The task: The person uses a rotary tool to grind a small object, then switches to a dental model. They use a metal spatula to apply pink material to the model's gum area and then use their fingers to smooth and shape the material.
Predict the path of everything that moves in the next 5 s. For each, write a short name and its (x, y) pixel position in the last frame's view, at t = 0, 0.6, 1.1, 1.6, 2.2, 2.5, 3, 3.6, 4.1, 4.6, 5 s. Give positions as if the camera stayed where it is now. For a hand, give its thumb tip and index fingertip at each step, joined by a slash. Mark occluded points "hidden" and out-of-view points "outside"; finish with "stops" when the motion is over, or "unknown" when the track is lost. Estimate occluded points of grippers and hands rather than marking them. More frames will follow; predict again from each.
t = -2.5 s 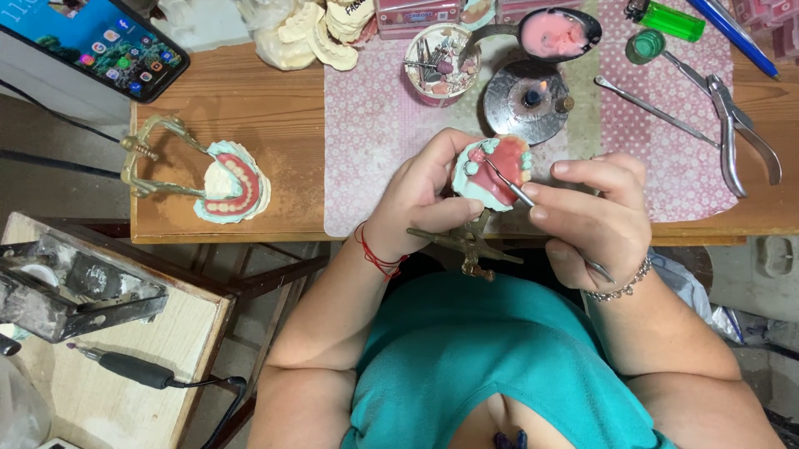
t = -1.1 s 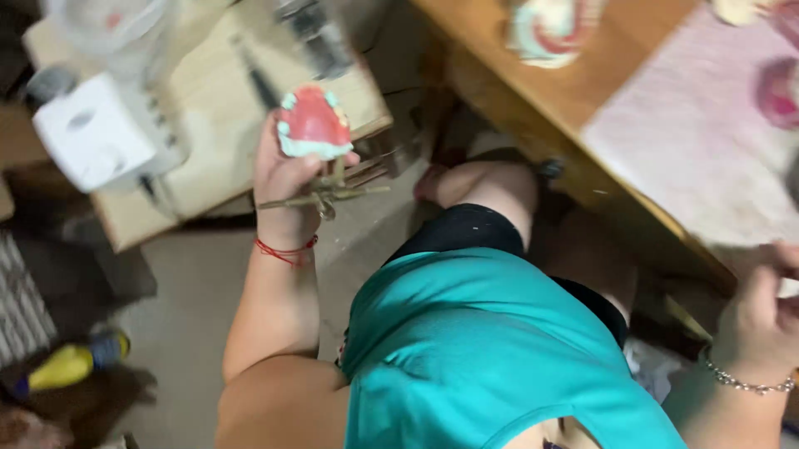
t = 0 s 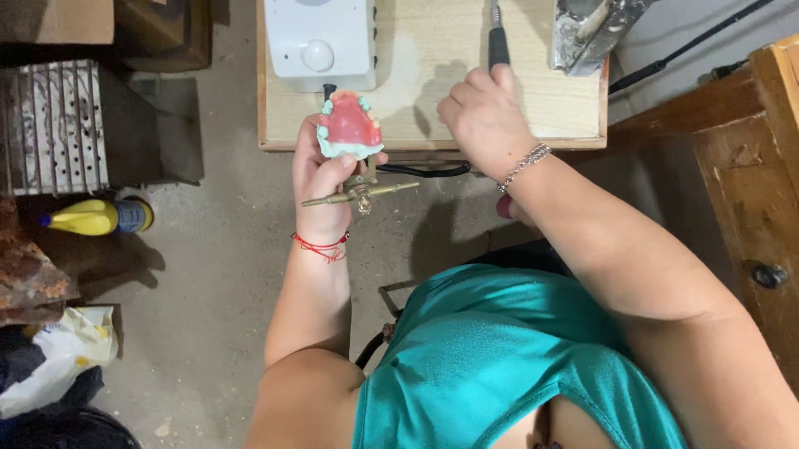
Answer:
upper denture model on brass articulator arm: (348, 127) (716, 234) outside outside outside outside outside outside outside outside outside
black rotary tool handpiece: (498, 52) (490, 73) stops
left hand: (354, 159)/(341, 129) (680, 260)/(711, 211) outside outside outside outside outside outside outside outside outside
right hand: (449, 105)/(458, 121) outside outside outside outside outside outside outside outside outside outside

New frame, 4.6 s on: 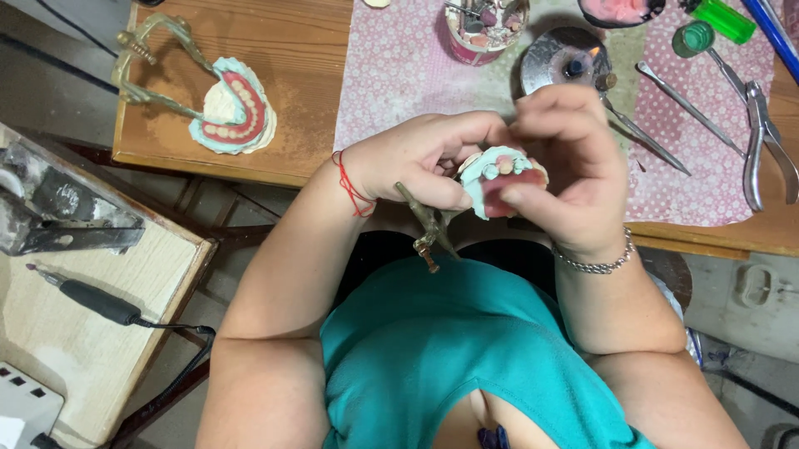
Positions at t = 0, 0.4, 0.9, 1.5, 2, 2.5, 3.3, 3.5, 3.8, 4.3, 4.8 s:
upper denture model on brass articulator arm: (499, 181) (376, 142) (108, 252) (31, 228) (258, 212) (284, 244) (318, 242) (237, 187) (224, 176) (228, 205) (301, 197)
lower denture model on brass articulator frame: (232, 109) (232, 109) (231, 114) (294, 207) (384, 292) (379, 312) (397, 298) (372, 288) (377, 267) (379, 277) (375, 247)
left hand: (468, 205)/(507, 162) (370, 190)/(358, 108) (152, 263)/(101, 224) (92, 222)/(61, 174) (304, 248)/(302, 198) (311, 278)/(331, 201) (336, 255)/(336, 199) (291, 206)/(258, 144) (275, 190)/(243, 135) (274, 216)/(254, 165) (327, 211)/(307, 162)
right hand: (510, 188)/(528, 126) (521, 138)/(531, 88) (202, 55)/(186, 46) (281, 141)/(280, 136) (393, 188)/(353, 209) (402, 250)/(356, 216) (403, 200)/(387, 235) (426, 289)/(357, 187) (416, 340)/(358, 205) (394, 344)/(361, 238) (381, 300)/(362, 199)

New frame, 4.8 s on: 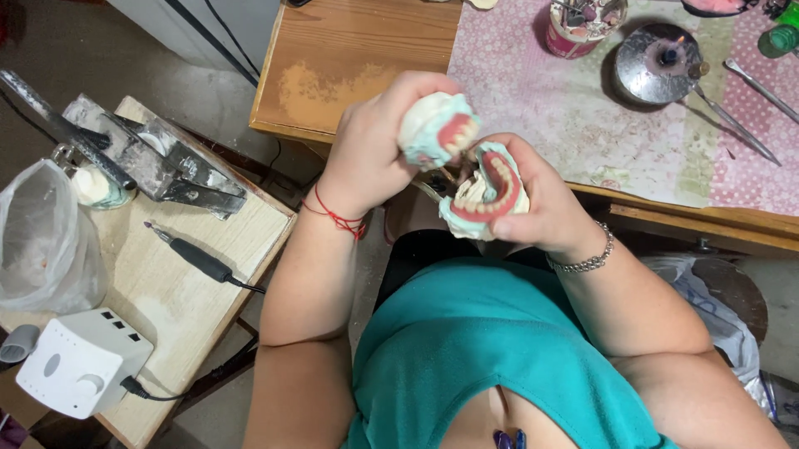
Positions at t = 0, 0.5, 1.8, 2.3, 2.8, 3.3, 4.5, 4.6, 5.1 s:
upper denture model on brass articulator arm: (438, 131) (494, 142) (539, 114) (537, 115) (537, 117) (533, 119) (528, 126) stops
lower denture model on brass articulator frame: (484, 193) (498, 195) (535, 178) (533, 180) (533, 182) (525, 182) (520, 188) (521, 189) (527, 197)
left hand: (455, 149)/(453, 97) (453, 134)/(490, 108) (506, 167)/(518, 151) (504, 167)/(516, 152) (502, 169)/(503, 152) (491, 151)/(492, 136) (491, 154)/(477, 142) (485, 155)/(471, 148) (476, 157)/(484, 163)
right hand: (497, 231)/(474, 152) (515, 190)/(480, 144) (546, 177)/(524, 116) (543, 181)/(527, 122) (544, 184)/(529, 119) (540, 182)/(518, 118) (539, 188)/(513, 124) (543, 186)/(509, 121) (570, 181)/(509, 155)

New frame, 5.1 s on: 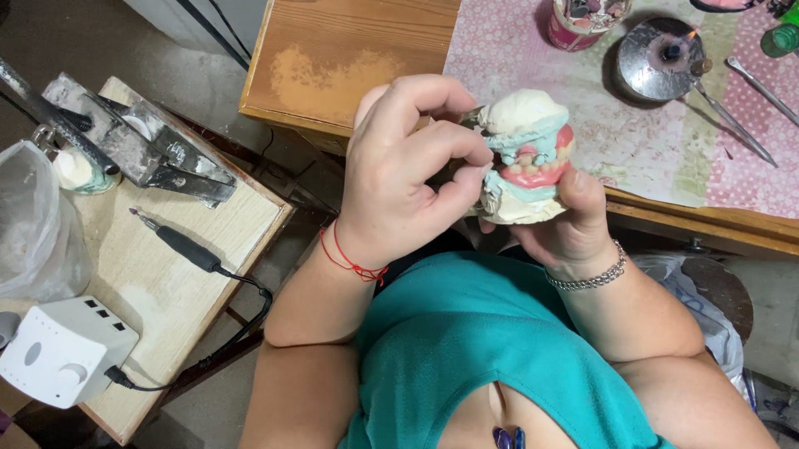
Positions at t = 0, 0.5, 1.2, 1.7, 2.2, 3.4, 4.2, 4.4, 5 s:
left hand: (472, 153)/(480, 159) (492, 165)/(500, 139) (486, 183)/(527, 106) (492, 179)/(527, 108) (477, 179)/(480, 145) (479, 176)/(485, 174) (489, 171)/(482, 181) stops
right hand: (568, 180)/(505, 151) (561, 189)/(497, 156) (543, 194)/(507, 135) (542, 195)/(511, 140) (549, 195)/(504, 129) (549, 196)/(507, 126) (542, 206)/(524, 131) (539, 207)/(523, 132) (541, 201)/(514, 137)

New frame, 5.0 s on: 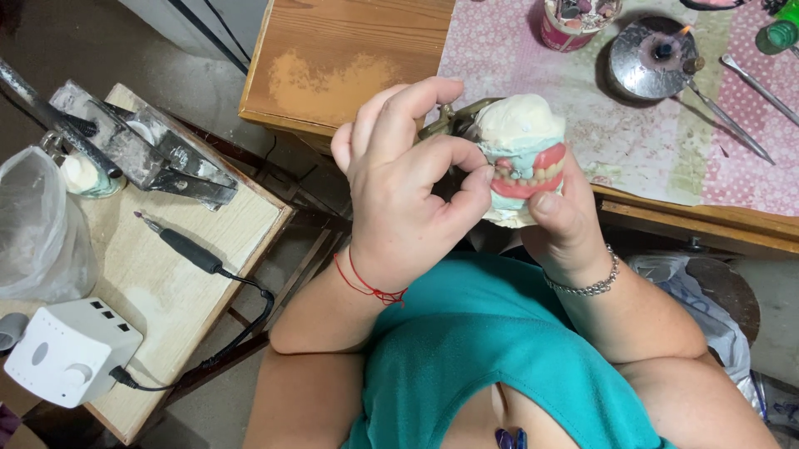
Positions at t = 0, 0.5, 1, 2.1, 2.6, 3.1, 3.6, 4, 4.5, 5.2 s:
upper denture model on brass articulator arm: (522, 132) (517, 133) (517, 134) (545, 115) (563, 126) (573, 123) (593, 142) (542, 170) (533, 139) (524, 41)
lower denture model on brass articulator frame: (518, 201) (516, 201) (514, 202) (543, 185) (556, 202) (539, 191) (523, 171) (479, 164) (477, 125) (463, 25)
metal wax spatula: (730, 121) (730, 121) (730, 121) (730, 121) (730, 121) (730, 121) (730, 121) (730, 121) (730, 121) (758, 110)
left hand: (479, 168)/(474, 182) (479, 173)/(468, 176) (477, 170)/(468, 180) (471, 182)/(444, 210) (497, 197)/(448, 230) (542, 248)/(486, 184) (531, 225)/(470, 156) (533, 218)/(444, 117) (528, 168)/(452, 75) (532, 87)/outside
right hand: (533, 199)/(509, 136) (537, 194)/(498, 131) (532, 198)/(501, 131) (599, 169)/(511, 131) (624, 182)/(553, 115) (581, 201)/(517, 123) (546, 227)/(508, 134) (612, 172)/(486, 149) (569, 154)/(559, 148) (733, 132)/(748, 98)

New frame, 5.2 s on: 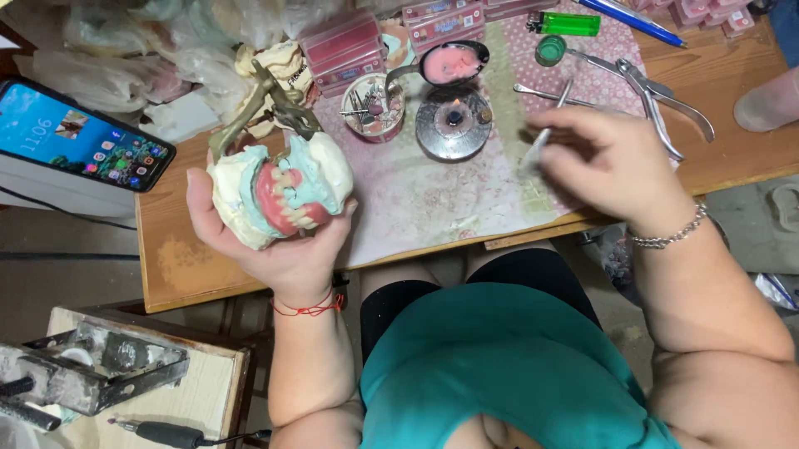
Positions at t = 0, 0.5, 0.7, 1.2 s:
upper denture model on brass articulator arm: (315, 178) (333, 168) (334, 165) (343, 159)
lower denture model on brass articulator frame: (252, 197) (279, 180) (282, 176) (292, 170)
metal wax spatula: (549, 126) (523, 101) (539, 104) (527, 114)
round metal alcohol burner: (453, 126) (455, 110) stops
left hand: (349, 201)/(196, 185) (357, 189)/(231, 159) (362, 190)/(237, 155) (364, 184)/(248, 147)
right hand: (540, 151)/(536, 121) (470, 146)/(517, 99) (480, 158)/(521, 97) (550, 119)/(535, 112)

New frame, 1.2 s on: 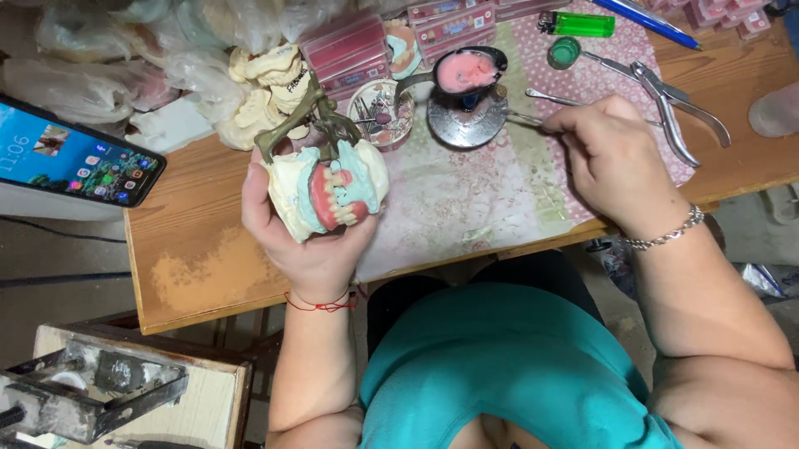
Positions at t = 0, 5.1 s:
lower denture model on brass articulator frame: (303, 193) (322, 188)
metal wax spatula: (543, 123) (562, 134)
left hand: (378, 204)/(256, 173) (392, 204)/(278, 166)
right hand: (567, 130)/(552, 122) (555, 16)/(553, 14)

